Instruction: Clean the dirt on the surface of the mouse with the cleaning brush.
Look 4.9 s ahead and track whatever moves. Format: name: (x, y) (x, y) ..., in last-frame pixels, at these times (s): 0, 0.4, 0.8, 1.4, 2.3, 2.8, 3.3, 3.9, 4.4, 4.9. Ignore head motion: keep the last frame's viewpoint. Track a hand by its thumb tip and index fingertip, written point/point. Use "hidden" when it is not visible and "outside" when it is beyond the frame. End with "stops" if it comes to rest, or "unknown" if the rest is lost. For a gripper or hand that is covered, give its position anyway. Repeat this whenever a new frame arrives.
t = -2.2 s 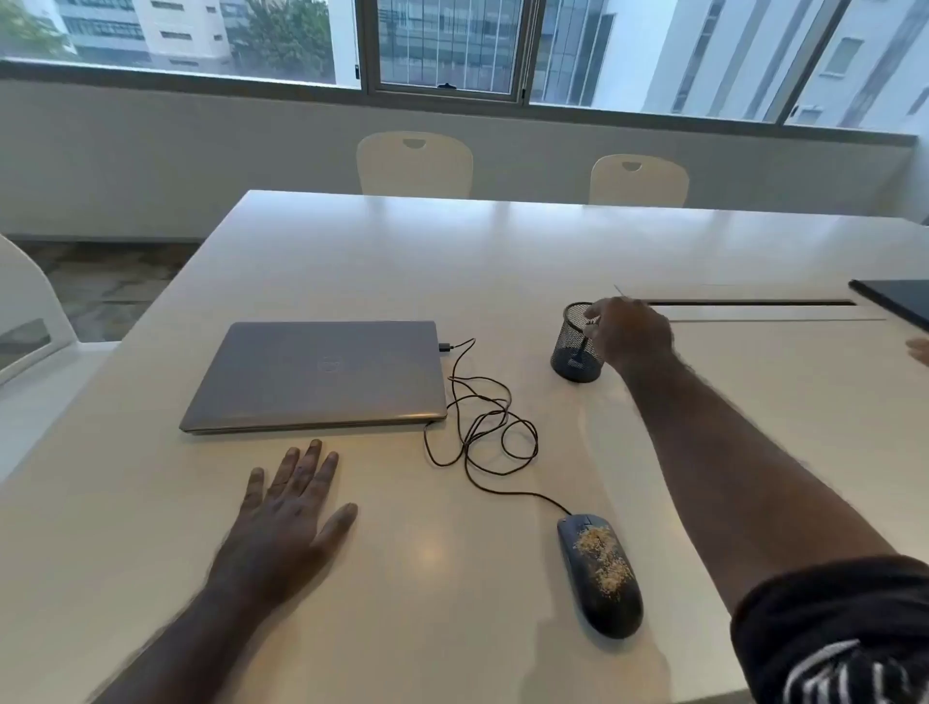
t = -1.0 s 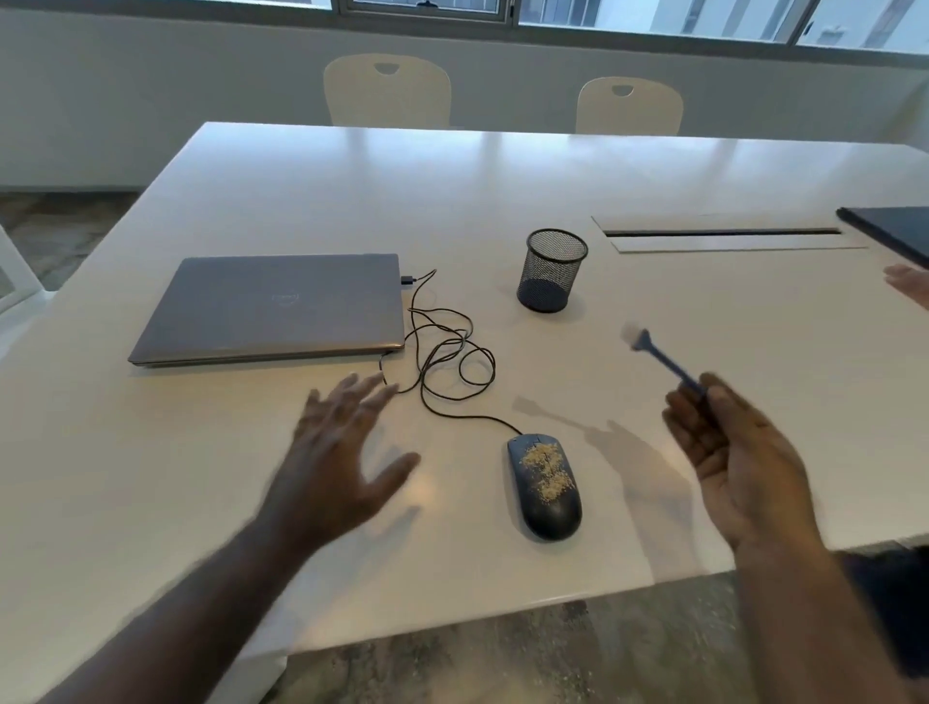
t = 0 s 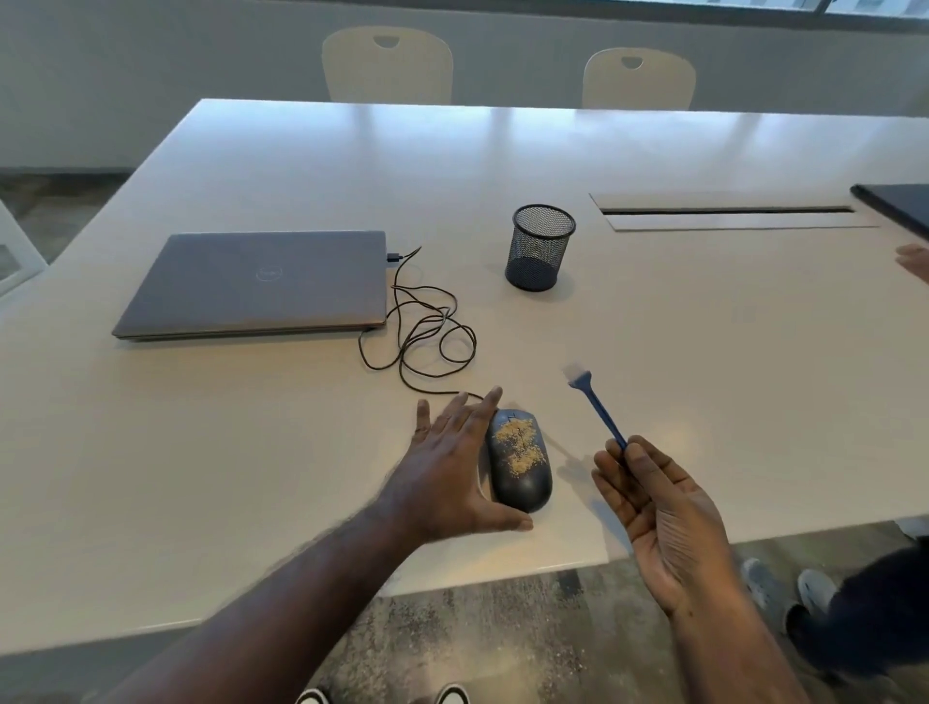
blue cleaning brush: (602, 414) (608, 448) (605, 560) (669, 666) (683, 650) (703, 645) (720, 631) (713, 650) (731, 654) (717, 646)
black wired mouse: (518, 459) (516, 493) (493, 589) (530, 698) (579, 692) (582, 681) (584, 678) (585, 660) (585, 659) (584, 642)
left hand: (534, 522)/(498, 383) (530, 567)/(498, 405) (502, 693)/(477, 480) outside/(499, 564) outside/(553, 561) outside/(555, 557) outside/(559, 553) outside/(557, 535) outside/(556, 532) outside/(555, 519)
right hand: (630, 458)/(621, 444) (634, 497)/(634, 476) (652, 612)/(650, 586) (718, 694)/(715, 673) (731, 677)/(705, 651) (754, 664)/(727, 638) (764, 650)/(741, 628) (758, 664)/(733, 642) (779, 671)/(757, 648) (763, 672)/(740, 645)

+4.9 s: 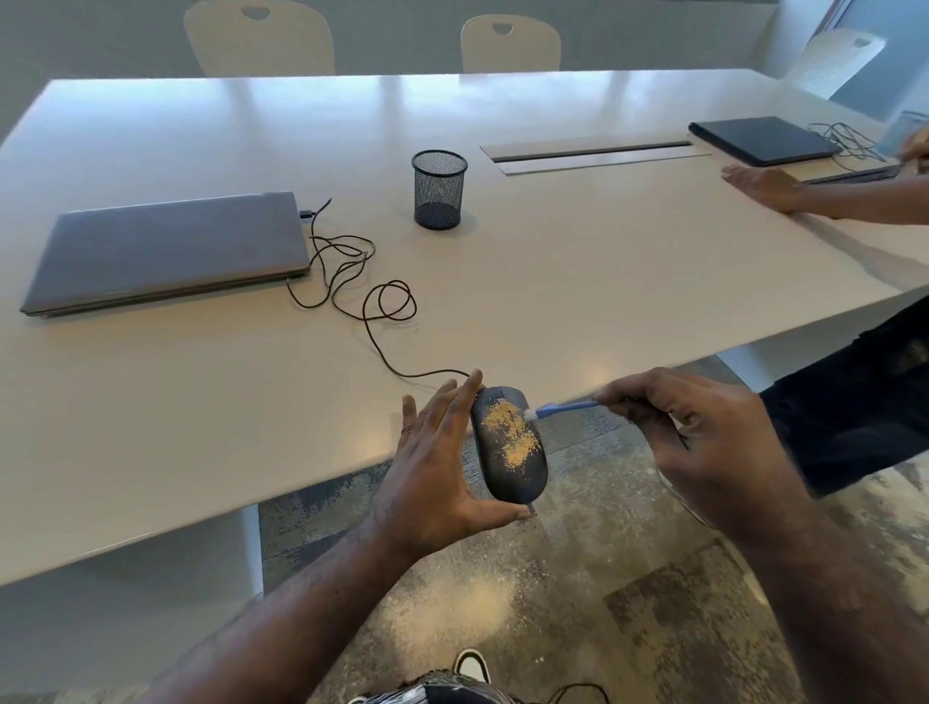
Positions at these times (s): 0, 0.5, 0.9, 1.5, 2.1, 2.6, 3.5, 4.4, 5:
blue cleaning brush: (589, 404) (590, 420) (591, 421) (592, 403) (595, 418) (594, 412) (580, 430) (575, 431) (590, 425)
black wired mouse: (509, 444) (505, 435) (505, 431) (509, 429) (507, 424) (505, 422) (507, 416) stops
left hand: (539, 510)/(475, 364) (536, 500)/(471, 357) (535, 495)/(470, 353) (537, 494)/(473, 352) (536, 487)/(472, 349) (535, 484)/(470, 347) (537, 474)/(466, 343) stops
right hand: (618, 410)/(601, 395) (619, 426)/(600, 409) (622, 427)/(600, 411) (624, 416)/(607, 395) (627, 428)/(606, 406) (628, 420)/(610, 402) (614, 442)/(594, 419) (607, 442)/(587, 422) (626, 437)/(610, 417)

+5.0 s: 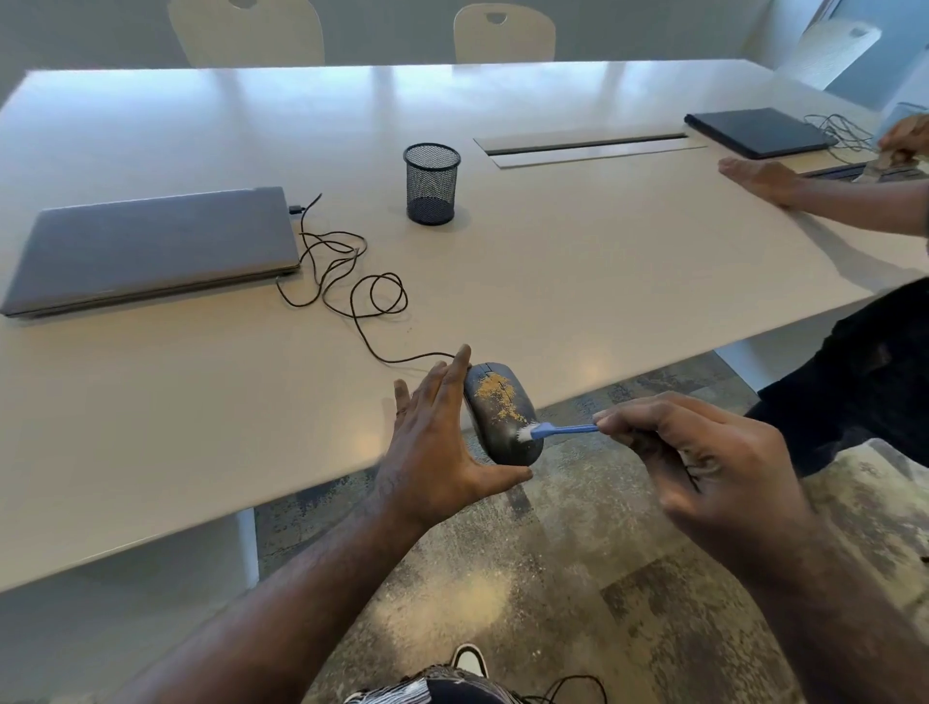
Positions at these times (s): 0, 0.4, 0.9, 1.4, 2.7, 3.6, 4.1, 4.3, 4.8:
blue cleaning brush: (585, 428) (589, 420) (597, 426) (591, 413) (578, 434) (580, 399) (569, 418) (602, 409) (620, 408)
black wired mouse: (504, 415) (506, 414) (503, 414) (507, 417) (503, 408) (512, 417) (520, 426) stops
left hand: (535, 472)/(460, 339) (536, 471)/(463, 337) (534, 472)/(460, 337) (537, 476)/(464, 339) (535, 463)/(456, 332) (543, 479)/(472, 339) (551, 492)/(482, 347) stops
right hand: (621, 440)/(605, 419) (622, 433)/(607, 413) (628, 433)/(614, 415) (625, 420)/(610, 404) (614, 447)/(595, 427) (607, 394)/(602, 376) (589, 407)/(581, 398) (627, 392)/(620, 389) (648, 387)/(642, 386)

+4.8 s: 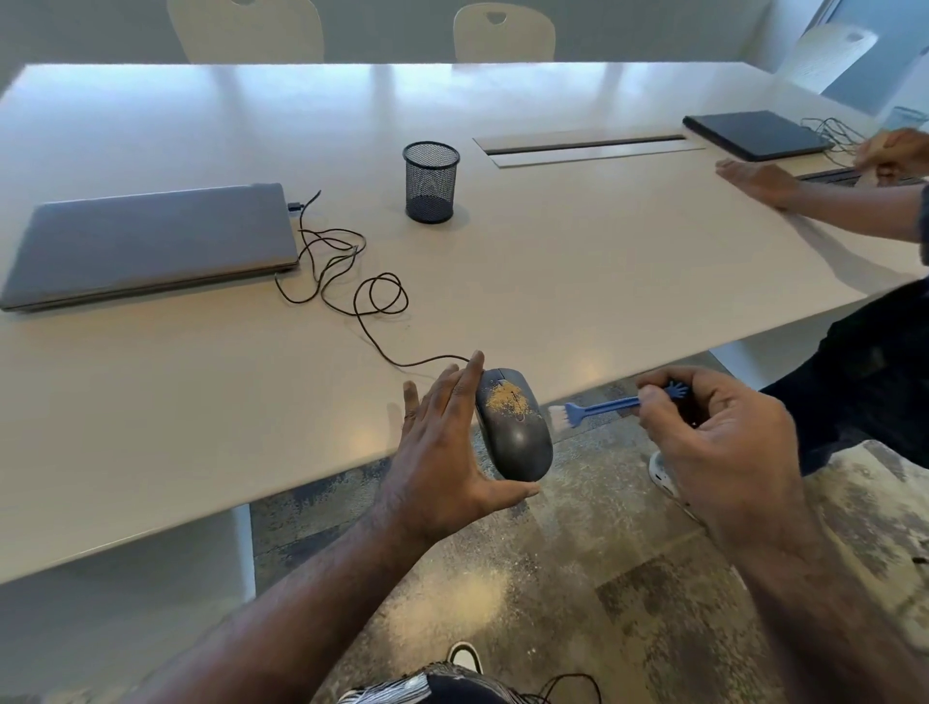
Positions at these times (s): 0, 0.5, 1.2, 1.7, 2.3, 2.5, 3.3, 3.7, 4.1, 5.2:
blue cleaning brush: (617, 405) (618, 404) (602, 392) (565, 442) (596, 387) (587, 406) (574, 409) (585, 408) (588, 409) (570, 375)
right hand: (645, 385)/(639, 383) (654, 387)/(650, 382) (632, 396)/(625, 380) (602, 447)/(569, 429) (639, 396)/(614, 379) (632, 419)/(604, 396) (618, 417)/(586, 400) (629, 415)/(595, 398) (628, 413)/(597, 395) (609, 384)/(582, 363)

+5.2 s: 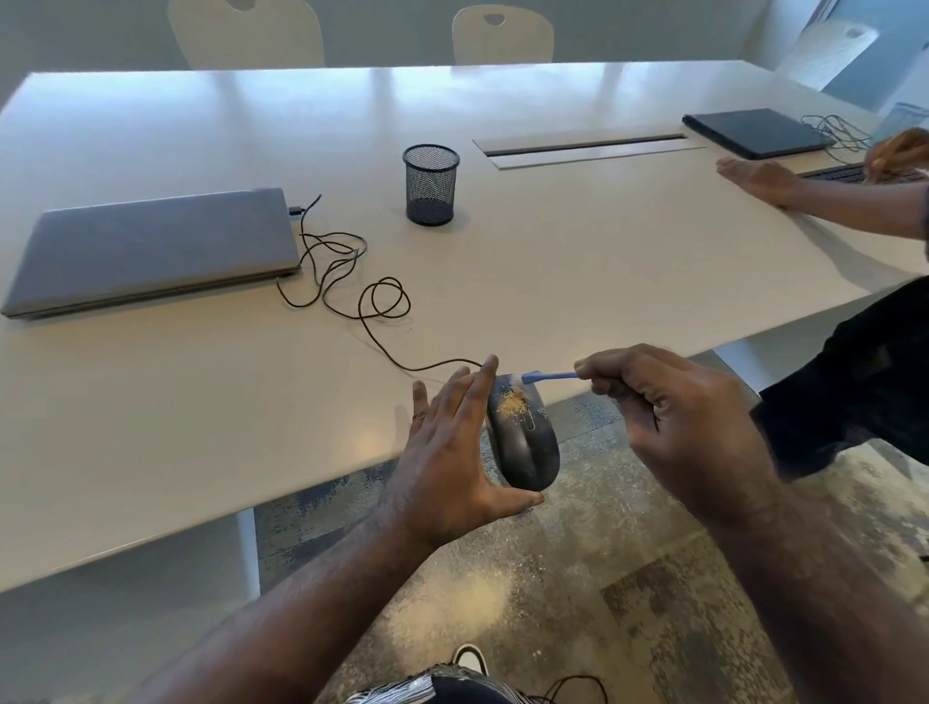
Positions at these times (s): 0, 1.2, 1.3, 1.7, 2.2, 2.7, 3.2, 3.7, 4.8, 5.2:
blue cleaning brush: (572, 376) (577, 381) (577, 392) (575, 397) (586, 400) (594, 388) (593, 393) (561, 379) (517, 405) (516, 402)
left hand: (549, 496)/(489, 349) (548, 496)/(485, 347) (546, 494)/(482, 345) (546, 494)/(481, 346) (542, 493)/(480, 349) (542, 495)/(480, 349) (542, 492)/(477, 342) stops
right hand: (611, 385)/(584, 364) (617, 388)/(588, 372) (618, 395)/(588, 382) (617, 401)/(585, 385) (627, 401)/(595, 389) (638, 389)/(604, 378) (633, 398)/(605, 384) (598, 386)/(577, 368) (557, 428)/(528, 405) (556, 424)/(526, 404)

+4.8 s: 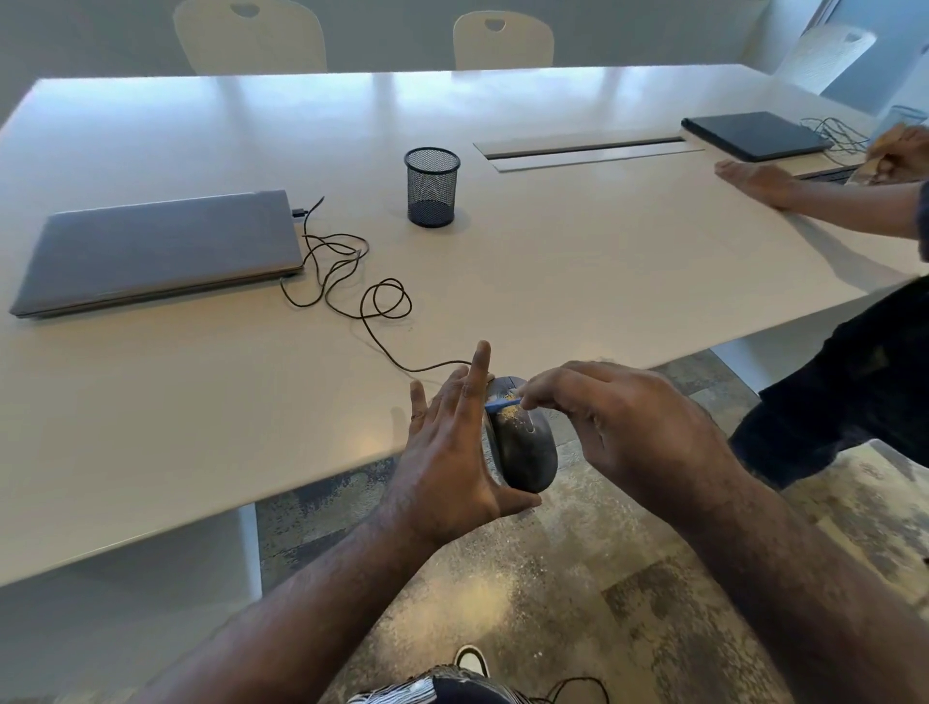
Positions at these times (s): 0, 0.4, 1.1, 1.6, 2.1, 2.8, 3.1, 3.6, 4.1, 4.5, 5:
blue cleaning brush: (517, 401) (515, 398) (533, 381) (546, 367) (518, 399) (545, 407) (552, 414) (580, 403) (593, 391) (596, 412) (569, 421)
black wired mouse: (521, 434) (520, 433) (526, 439) (527, 440) (523, 435) (515, 430) (512, 426) (500, 412) (500, 410) stops
left hand: (553, 500)/(474, 339) (552, 499)/(474, 339) (557, 506)/(481, 339) (558, 506)/(485, 340) (553, 498)/(480, 340) (547, 494)/(473, 339) (545, 490)/(469, 334) (532, 472)/(453, 323) (533, 471)/(448, 323) (527, 465)/(440, 319) (533, 460)/(444, 320)
right hand: (555, 424)/(527, 401) (555, 420)/(525, 400) (578, 400)/(540, 383) (587, 384)/(548, 368) (562, 421)/(526, 401) (584, 411)/(550, 399) (592, 419)/(558, 408) (617, 405)/(587, 396) (633, 397)/(605, 382) (633, 417)/(613, 395) (600, 418)/(583, 404)

